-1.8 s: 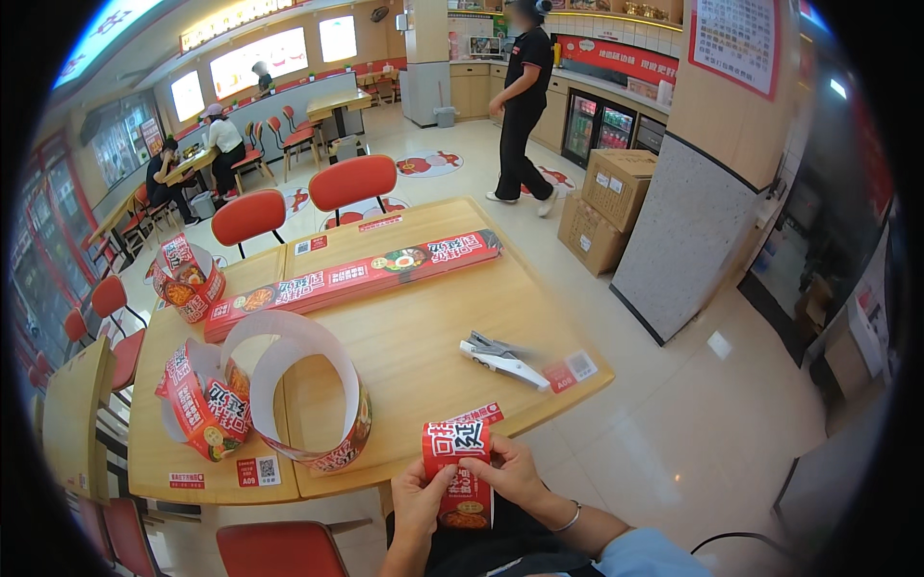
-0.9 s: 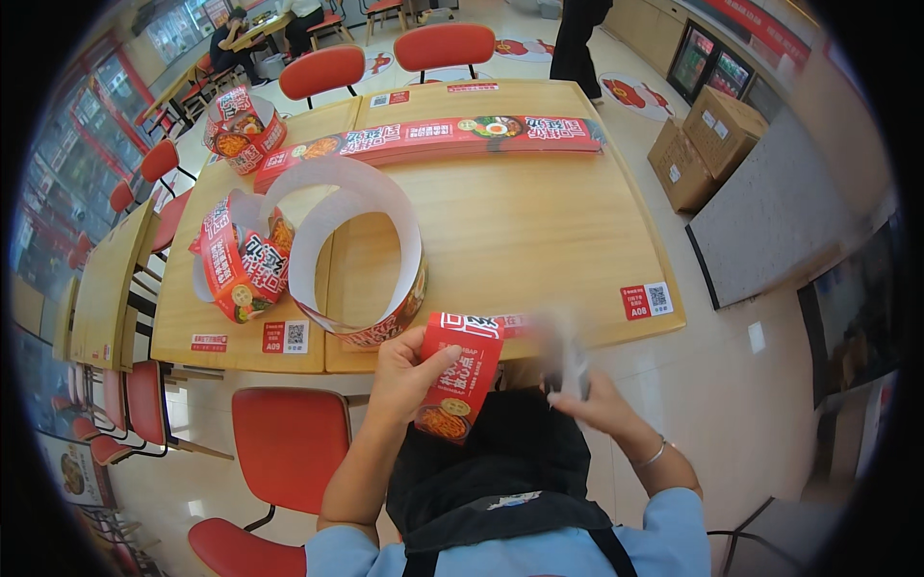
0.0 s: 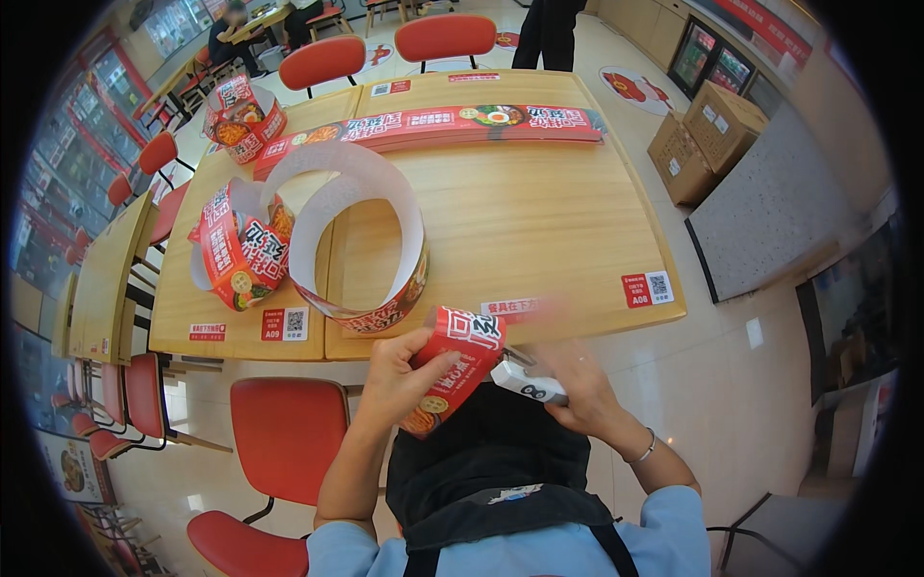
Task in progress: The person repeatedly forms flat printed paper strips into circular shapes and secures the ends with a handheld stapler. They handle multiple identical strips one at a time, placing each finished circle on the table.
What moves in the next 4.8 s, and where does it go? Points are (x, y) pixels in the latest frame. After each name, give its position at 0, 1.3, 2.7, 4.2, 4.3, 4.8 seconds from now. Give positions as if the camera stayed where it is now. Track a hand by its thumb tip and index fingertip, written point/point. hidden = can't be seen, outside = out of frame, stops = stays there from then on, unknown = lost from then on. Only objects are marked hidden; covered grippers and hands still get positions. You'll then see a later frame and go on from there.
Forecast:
white handheld stapler: (528, 381) (518, 386) (497, 361) (600, 269) stops
red printed paper strip: (453, 368) (459, 366) (453, 358) (483, 153) (475, 29) (277, 203)
left hand: (457, 355)/(455, 342) (464, 363)/(462, 353) (457, 343)/(456, 329) (503, 82)/(493, 45) outside (235, 202)/(245, 181)
right hand: (549, 399)/(541, 349) (540, 405)/(531, 354) (516, 374)/(522, 344) (607, 241)/(618, 206) (614, 219)/(626, 185) (483, 154)/(481, 120)

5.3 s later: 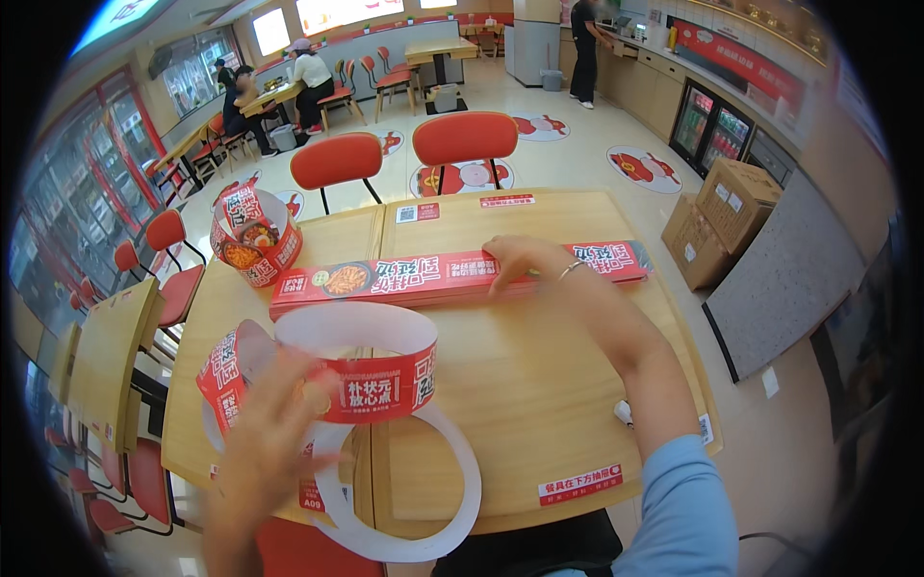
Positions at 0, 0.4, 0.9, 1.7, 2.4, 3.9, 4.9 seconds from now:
red printed paper strip: (357, 364) (503, 380) stops
red printed paper strip: (462, 270) (455, 254) (674, 422) outside outside (549, 553) (547, 550)
red printed paper ring: (397, 479) (380, 462) (362, 432) stops
left hand: (344, 458)/(334, 387) (427, 548)/(453, 527) (562, 422)/(632, 376) outside (495, 570)/(488, 568) (543, 560)/(547, 531) (537, 555)/(544, 528)
right hand: (495, 294)/(493, 259) (486, 252)/(489, 249) (730, 455)/(730, 466) (746, 466)/(745, 454) (576, 543)/(569, 532) (570, 550)/(583, 545) (568, 545)/(581, 543)

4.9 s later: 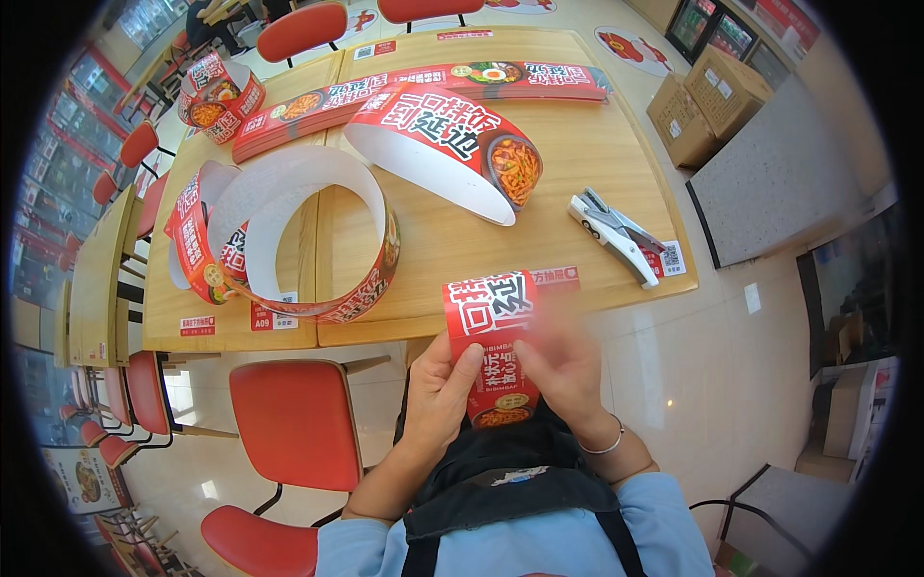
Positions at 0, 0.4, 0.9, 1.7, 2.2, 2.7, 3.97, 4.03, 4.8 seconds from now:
white handheld stapler: (615, 237) (615, 237) (615, 237) (615, 237) (615, 237) (615, 237) (537, 356) (538, 357) (529, 370)
red printed paper strip: (491, 348) (492, 348) (496, 350) (501, 347) (500, 346) (492, 340) (456, 351) stops
left hand: (476, 348)/(486, 317) (478, 349)/(489, 318) (478, 347)/(491, 320) (487, 330)/(492, 308) (488, 331)/(493, 309) (489, 328)/(489, 309) (449, 332)/(452, 317) (452, 336)/(454, 321) (459, 352)/(455, 334)
right hand: (516, 345)/(531, 343) (518, 346)/(531, 347) (533, 331)/(535, 318) (525, 326)/(517, 310) (528, 322)/(516, 309) (556, 298)/(587, 258) (564, 378)/(553, 331) (565, 379)/(553, 331) (557, 387)/(543, 337)

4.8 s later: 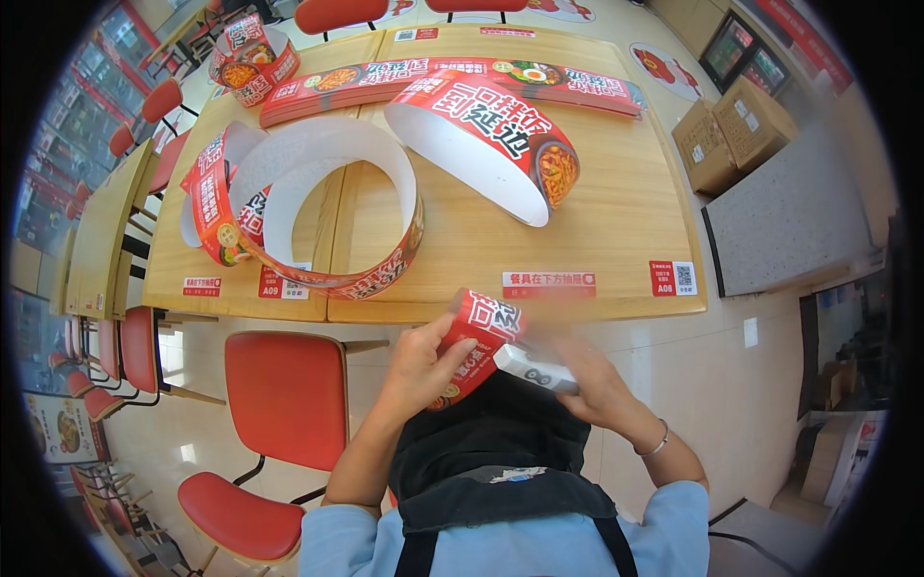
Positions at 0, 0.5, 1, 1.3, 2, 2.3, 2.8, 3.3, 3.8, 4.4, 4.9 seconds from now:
white handheld stapler: (536, 369) (527, 371) (526, 372) (526, 364) (527, 359) (584, 355) (645, 211) (638, 203) stops
red printed paper strip: (474, 346) (475, 351) (480, 352) (488, 351) (478, 352) (474, 355) outside (316, 150) (319, 135) (321, 139) (327, 136)
right hand: (561, 390)/(556, 339) (547, 391)/(543, 339) (544, 387)/(549, 349) (531, 391)/(547, 352) (545, 368)/(552, 341) (605, 358)/(609, 323) (646, 218)/(663, 189) (514, 96)/(516, 51) (506, 93)/(511, 75) (505, 90)/(513, 77) (517, 82)/(513, 75)

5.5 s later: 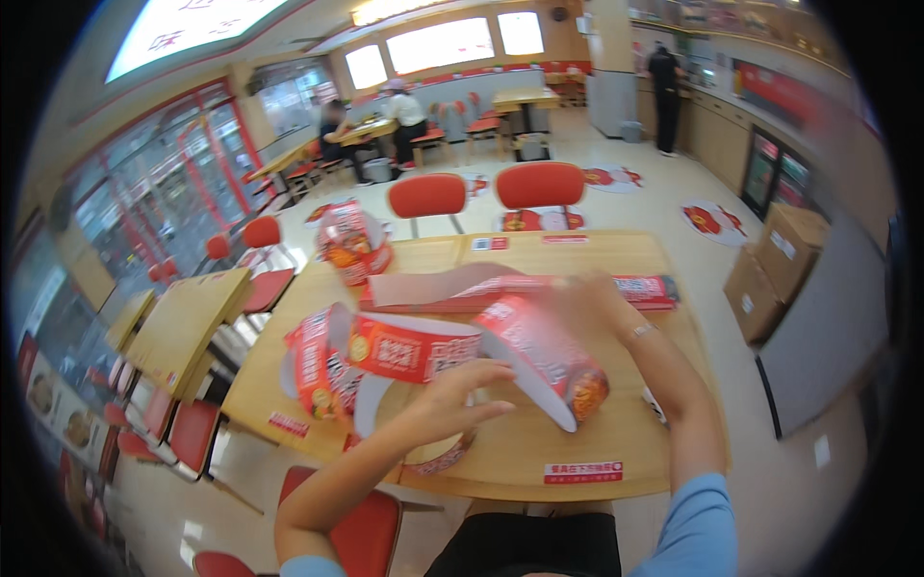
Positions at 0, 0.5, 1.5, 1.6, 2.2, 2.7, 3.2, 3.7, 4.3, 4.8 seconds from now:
red printed paper strip: (498, 281) (517, 295) (522, 303) (519, 301) (532, 299) (543, 295) (595, 279) (559, 290) (549, 290) (552, 260)
left hand: (505, 411)/(515, 376) (512, 494)/(529, 462) (489, 495)/(500, 467) (488, 496)/(501, 468) (482, 498)/(495, 470) (496, 490)/(509, 464) (516, 517)/(534, 497) (516, 509)/(532, 491) (493, 494)/(507, 473) (496, 508)/(509, 487)
right hand: (577, 288)/(577, 290) (593, 307)/(592, 299) (598, 312)/(601, 303) (598, 316)/(599, 302) (600, 302)/(599, 301) (594, 291)/(596, 289) (635, 529)/(592, 520) (586, 297)/(591, 283) (576, 301)/(577, 281) (585, 259)/(594, 246)

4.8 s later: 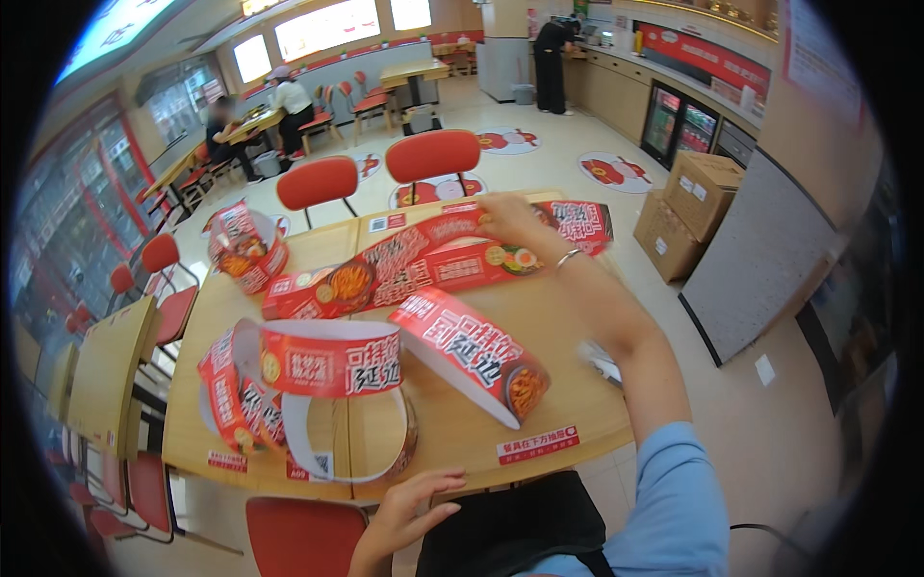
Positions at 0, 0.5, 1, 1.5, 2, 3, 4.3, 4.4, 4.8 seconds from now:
red printed paper strip: (440, 234) (545, 391) outside outside (500, 567) (526, 535) (518, 519) stops
left hand: (455, 506)/(460, 482) (364, 311)/(454, 247) (189, 469)/(202, 491) (444, 533)/(464, 549) (427, 519)/(451, 502) (488, 523)/(505, 501) (480, 488)/(505, 474) (481, 486)/(505, 472) (480, 477)/(503, 463)
right hand: (476, 226)/(483, 211) (657, 464)/(666, 424) (643, 556)/(637, 557) outside (578, 562)/(549, 568) (547, 518)/(538, 510) (531, 515)/(532, 504) (530, 513)/(533, 502) (531, 510)/(533, 493)

